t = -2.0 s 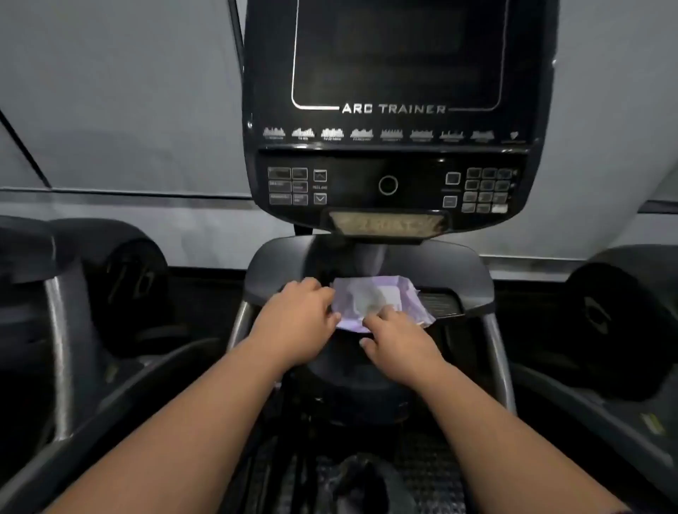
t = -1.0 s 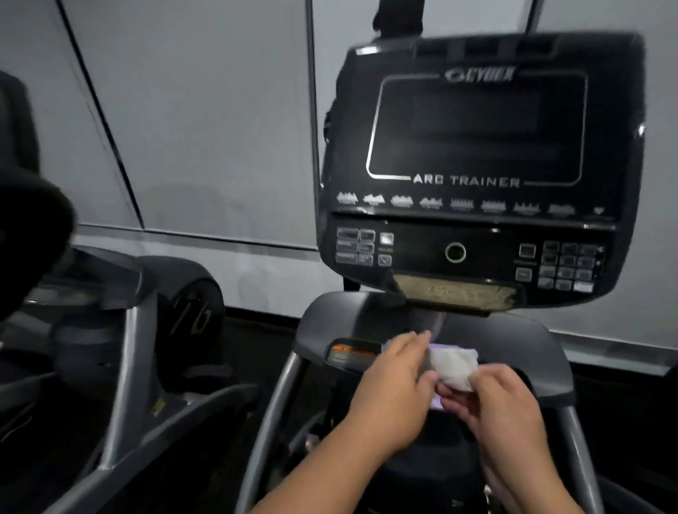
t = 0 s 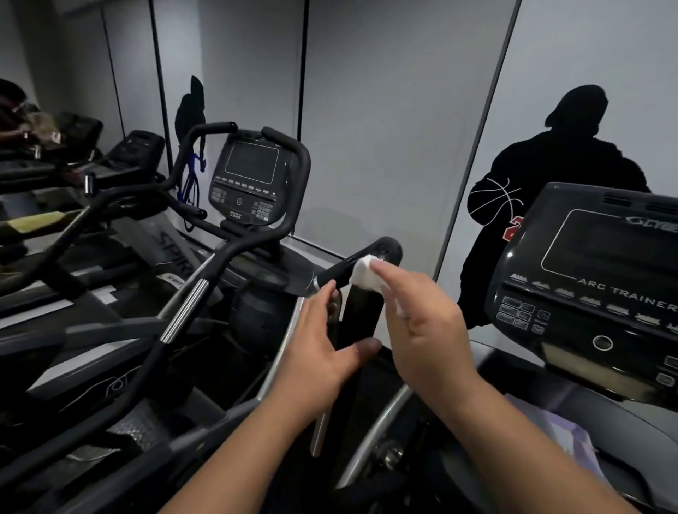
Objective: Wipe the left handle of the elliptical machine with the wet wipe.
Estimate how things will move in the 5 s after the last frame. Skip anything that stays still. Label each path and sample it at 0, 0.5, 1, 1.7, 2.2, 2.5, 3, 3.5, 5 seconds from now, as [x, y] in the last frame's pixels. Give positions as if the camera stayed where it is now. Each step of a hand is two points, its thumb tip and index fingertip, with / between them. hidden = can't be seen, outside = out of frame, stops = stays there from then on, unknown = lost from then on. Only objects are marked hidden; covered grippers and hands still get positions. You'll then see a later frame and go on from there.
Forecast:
white wet wipe: [368, 274] [352, 267] [321, 307] [296, 351] [314, 343] [328, 353] [334, 318] [314, 343] [323, 315]
left hand: [381, 342]/[345, 282] [390, 370]/[364, 341] [362, 386]/[353, 369] [358, 402]/[362, 371] [365, 385]/[354, 394] [358, 393]/[358, 380] [362, 388]/[356, 369] [361, 387]/[352, 380] [363, 387]/[352, 373]
right hand: [388, 289]/[369, 262] [365, 303]/[350, 271] [352, 323]/[346, 324] [333, 372]/[324, 369] [362, 357]/[349, 354] [360, 363]/[359, 365] [376, 328]/[372, 323] [347, 325]/[345, 329] [329, 321]/[336, 333]

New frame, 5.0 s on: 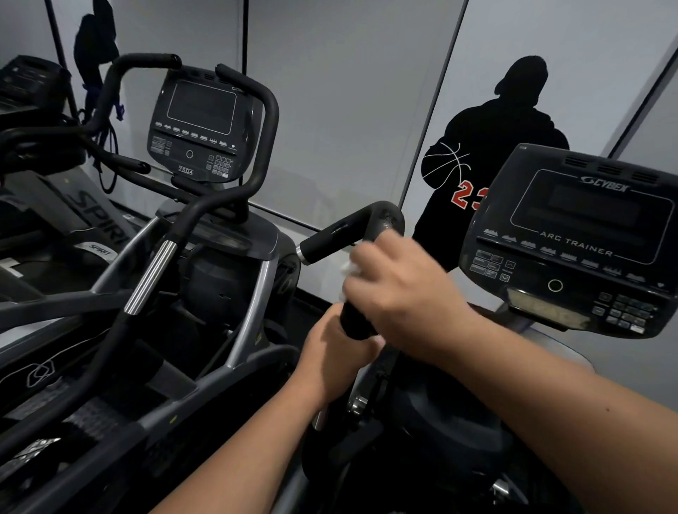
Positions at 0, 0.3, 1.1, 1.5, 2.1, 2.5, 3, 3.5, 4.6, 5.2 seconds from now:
white wet wipe: [351, 267] [361, 257] [387, 237] [342, 260] [351, 268] [357, 273] [364, 279] [401, 266] [387, 252] [380, 214]
right hand: [358, 273]/[366, 284] [369, 245]/[377, 260] [401, 254]/[393, 250] [380, 264]/[376, 270] [324, 282]/[330, 290] [356, 258]/[351, 265] [389, 289]/[387, 292] [391, 280]/[391, 280] [401, 249]/[402, 253] [394, 203]/[391, 208]

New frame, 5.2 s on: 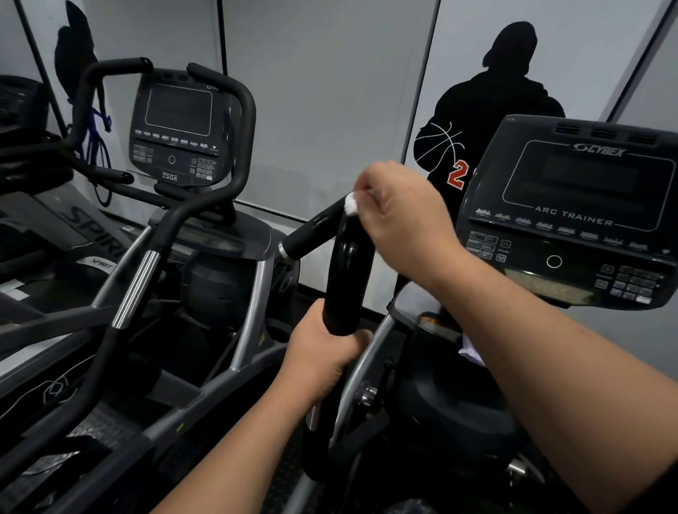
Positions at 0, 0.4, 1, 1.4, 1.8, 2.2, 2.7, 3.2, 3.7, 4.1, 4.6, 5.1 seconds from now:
white wet wipe: [352, 205] [344, 213] [326, 232] [331, 221] [336, 211] [341, 200] [363, 199] [385, 220] [387, 219] [382, 212] [361, 191] [350, 197]
left hand: [371, 333]/[350, 320] [378, 327]/[349, 312] [389, 291]/[351, 276] [379, 307]/[351, 300] [377, 296]/[353, 292] [383, 279]/[351, 274] [384, 276]/[355, 270] stops
right hand: [364, 191]/[362, 197] [351, 200]/[354, 204] [327, 211]/[328, 215] [334, 202]/[334, 206] [332, 208]/[334, 212] [349, 186]/[353, 195] [375, 195]/[375, 204] [383, 228]/[382, 225] [385, 223]/[388, 219] [387, 217]/[386, 215] [379, 190]/[367, 191] [367, 184]/[351, 190]

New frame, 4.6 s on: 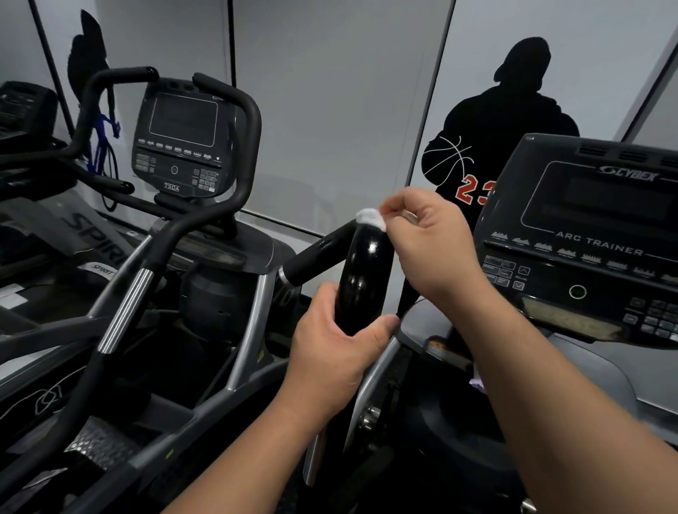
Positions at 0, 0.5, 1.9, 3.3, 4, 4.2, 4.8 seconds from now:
white wet wipe: [372, 218] [359, 224] [359, 211] [404, 228] [393, 210] [373, 203] [343, 209]
right hand: [392, 217]/[378, 218] [378, 210]/[360, 217] [377, 212]/[363, 213] [385, 245]/[390, 231] [388, 234]/[387, 218] [392, 219]/[380, 207] [369, 209]/[347, 210]

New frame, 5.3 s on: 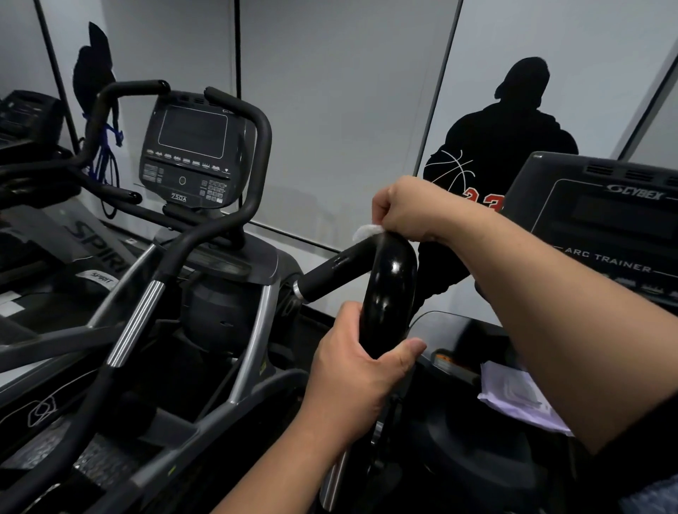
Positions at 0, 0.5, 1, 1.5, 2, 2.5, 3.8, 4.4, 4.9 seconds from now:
white wet wipe: [368, 232] [367, 251] [370, 243] [372, 234] [361, 241] [350, 259] [347, 268] [336, 255] [330, 262]
left hand: [424, 341]/[389, 325] [423, 342]/[389, 324] [368, 236]/[379, 209] [358, 251]/[370, 246] [347, 251]/[358, 249] [345, 257]/[349, 262] [337, 272]/[343, 269] [327, 260]/[329, 262] [321, 263]/[325, 265]
right hand: [394, 227]/[378, 235] [360, 233]/[354, 241] [388, 227]/[366, 224] [379, 266]/[396, 264] [382, 277]/[392, 278] [384, 281]/[392, 273] [384, 289]/[390, 277] stops

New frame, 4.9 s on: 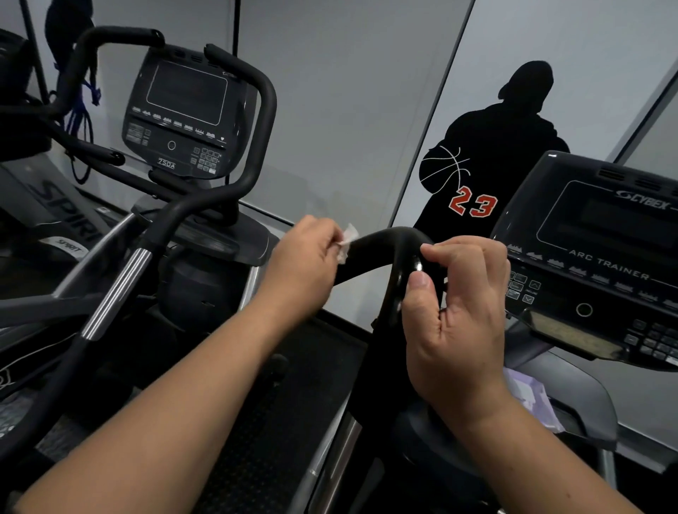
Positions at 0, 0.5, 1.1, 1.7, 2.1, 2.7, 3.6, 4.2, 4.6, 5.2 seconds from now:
white wet wipe: [345, 242] [357, 239] [356, 240] [364, 244] [350, 249] [327, 251] [305, 263] [306, 275] [307, 276] [315, 259]
left hand: [335, 243]/[339, 245] [345, 236]/[349, 240] [345, 227]/[350, 231] [355, 239]/[360, 243] [343, 246]/[347, 245] [314, 252]/[318, 253] [297, 273]/[301, 275] [292, 290]/[296, 288] [295, 285]/[300, 284] [298, 260]/[305, 260]

